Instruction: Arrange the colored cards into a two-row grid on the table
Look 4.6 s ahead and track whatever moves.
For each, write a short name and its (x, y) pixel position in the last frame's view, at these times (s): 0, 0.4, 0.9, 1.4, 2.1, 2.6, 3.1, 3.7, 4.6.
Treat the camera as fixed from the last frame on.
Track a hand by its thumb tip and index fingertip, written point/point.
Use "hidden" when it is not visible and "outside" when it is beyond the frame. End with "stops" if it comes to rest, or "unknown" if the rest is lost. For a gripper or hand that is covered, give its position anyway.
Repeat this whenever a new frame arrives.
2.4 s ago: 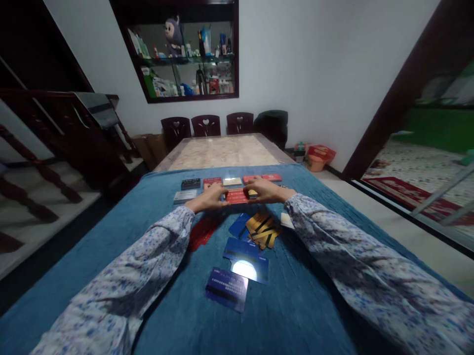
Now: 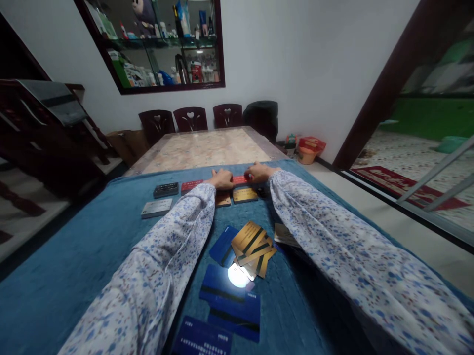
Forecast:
gold card: (247, 238) (247, 238) (247, 238) (247, 238) (247, 238) (247, 238) (249, 234) (248, 235) (241, 224)
left hand: (233, 185)/(230, 185) (233, 186)/(232, 185) (231, 185)/(233, 179) (230, 188)/(234, 184) (227, 216)/(231, 220) (242, 238)/(240, 239) (250, 249)/(241, 245) (249, 249)/(240, 252) (228, 224)/(232, 226)
right hand: (251, 182)/(246, 180) (253, 182)/(246, 181) (248, 181)/(242, 174) (253, 184)/(249, 185) (258, 208)/(253, 207) (260, 230)/(248, 222) (263, 234)/(249, 225) (263, 233)/(250, 229) (256, 215)/(246, 213)

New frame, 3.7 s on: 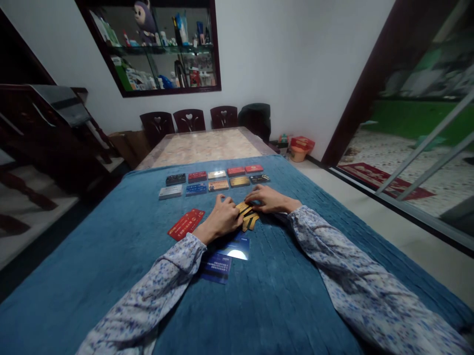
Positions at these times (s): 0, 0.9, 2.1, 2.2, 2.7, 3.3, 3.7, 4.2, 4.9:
gold card: (242, 207) (236, 200) (234, 196) (235, 196) (235, 196) (237, 198) (239, 197) (239, 189) (239, 180)
left hand: (243, 216)/(237, 220) (227, 201)/(230, 203) (223, 205)/(228, 193) (224, 206)/(228, 191) (224, 206)/(228, 191) (226, 208)/(230, 195) (227, 207)/(232, 197) (229, 198)/(233, 191) (230, 186)/(232, 184)
right hand: (254, 208)/(244, 206) (248, 195)/(241, 194) (246, 199)/(238, 189) (245, 198)/(238, 188) (245, 198)/(240, 189) (246, 202)/(241, 191) (249, 202)/(243, 193) (252, 193)/(248, 190) (250, 183)/(246, 181)

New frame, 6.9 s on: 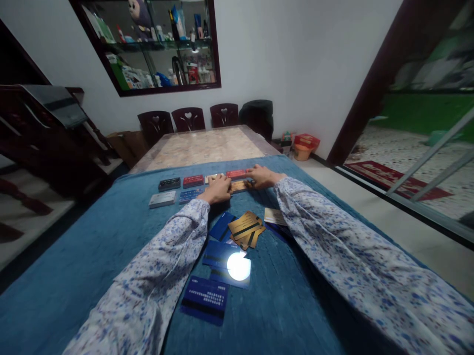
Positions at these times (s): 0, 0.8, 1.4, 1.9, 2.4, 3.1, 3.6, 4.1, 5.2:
blue card: (224, 254) (224, 254) (224, 254) (224, 254) (224, 254) (211, 253) (209, 254) (204, 247) (203, 233)
left hand: (230, 193)/(231, 187) (225, 195)/(228, 194) (217, 213)/(220, 215) (209, 237)/(212, 237) (212, 262)/(220, 247) (199, 262)/(206, 250) (196, 263)/(200, 254) (191, 248)/(194, 252) (187, 239)/(196, 228)
right hand: (252, 186)/(243, 181) (250, 184)/(250, 188) (246, 200)/(245, 204) (234, 220)/(236, 221) (229, 245)/(224, 241) (223, 259)/(219, 248) (225, 257)/(219, 249) (218, 242)/(217, 244) (220, 234)/(211, 223)

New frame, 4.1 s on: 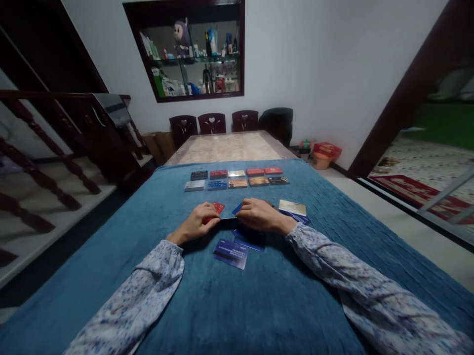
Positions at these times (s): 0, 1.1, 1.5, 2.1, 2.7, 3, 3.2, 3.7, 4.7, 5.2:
blue card: (229, 220) (227, 212) (227, 210) (227, 207) (223, 203) (220, 199) (218, 195) (216, 189) (217, 183) (217, 183)
left hand: (219, 219)/(220, 224) (214, 215)/(222, 208) (214, 214)/(221, 205) (217, 216)/(223, 199) (214, 211)/(219, 197) (212, 207)/(217, 193) (210, 204)/(216, 192) (208, 197)/(213, 188) (210, 191)/(213, 188) (208, 192)/(212, 189)
right hand: (240, 218)/(238, 222) (240, 215)/(233, 206) (240, 216)/(232, 203) (241, 213)/(233, 198) (236, 209)/(230, 197) (232, 205)/(228, 194) (230, 203)/(227, 193) (228, 195)/(224, 187) (227, 190)/(225, 185) (226, 190)/(224, 186)

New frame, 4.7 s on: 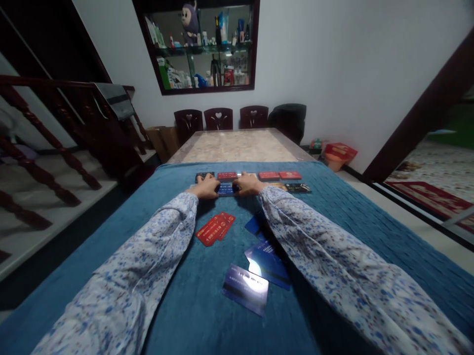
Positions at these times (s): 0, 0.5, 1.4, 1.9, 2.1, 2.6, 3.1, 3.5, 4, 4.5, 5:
left hand: (216, 196)/(220, 191) (215, 196)/(219, 193) (209, 198)/(217, 190) (200, 210)/(209, 201) (199, 219)/(209, 210) (195, 235)/(218, 222) (204, 235)/(218, 230) (210, 248)/(219, 231) (210, 243)/(213, 234) (203, 227)/(209, 222) (201, 232)/(201, 232)
right hand: (236, 195)/(234, 189) (235, 195)/(233, 190) (236, 195)/(230, 187) (234, 202)/(226, 196) (230, 210)/(223, 204) (221, 226)/(221, 225) (224, 226)/(220, 224) (223, 225)/(220, 223) (223, 228)/(222, 225) (218, 244)/(218, 232) (229, 229)/(224, 226)

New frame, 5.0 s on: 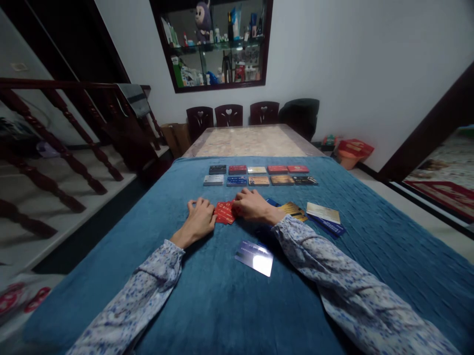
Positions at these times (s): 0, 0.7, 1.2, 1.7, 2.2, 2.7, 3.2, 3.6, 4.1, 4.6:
red card: (224, 214) (227, 213) (227, 213) (227, 213) (227, 214) (228, 213) (237, 212) (249, 207) (264, 193) (273, 180)
left hand: (215, 215)/(215, 215) (217, 217)/(223, 208) (218, 218)/(224, 206) (219, 218)/(223, 207) (219, 218)/(220, 210) (222, 222)/(222, 211) (230, 220)/(230, 209) (242, 215)/(241, 206) (256, 200)/(255, 191) (265, 186)/(263, 180)
right hand: (239, 213)/(235, 211) (237, 219)/(239, 210) (236, 223)/(238, 211) (238, 223)/(236, 213) (241, 224)/(238, 212) (244, 220)/(240, 210) (251, 219)/(248, 209) (262, 216)/(260, 205) (278, 200)/(276, 194) (286, 185)/(284, 181)

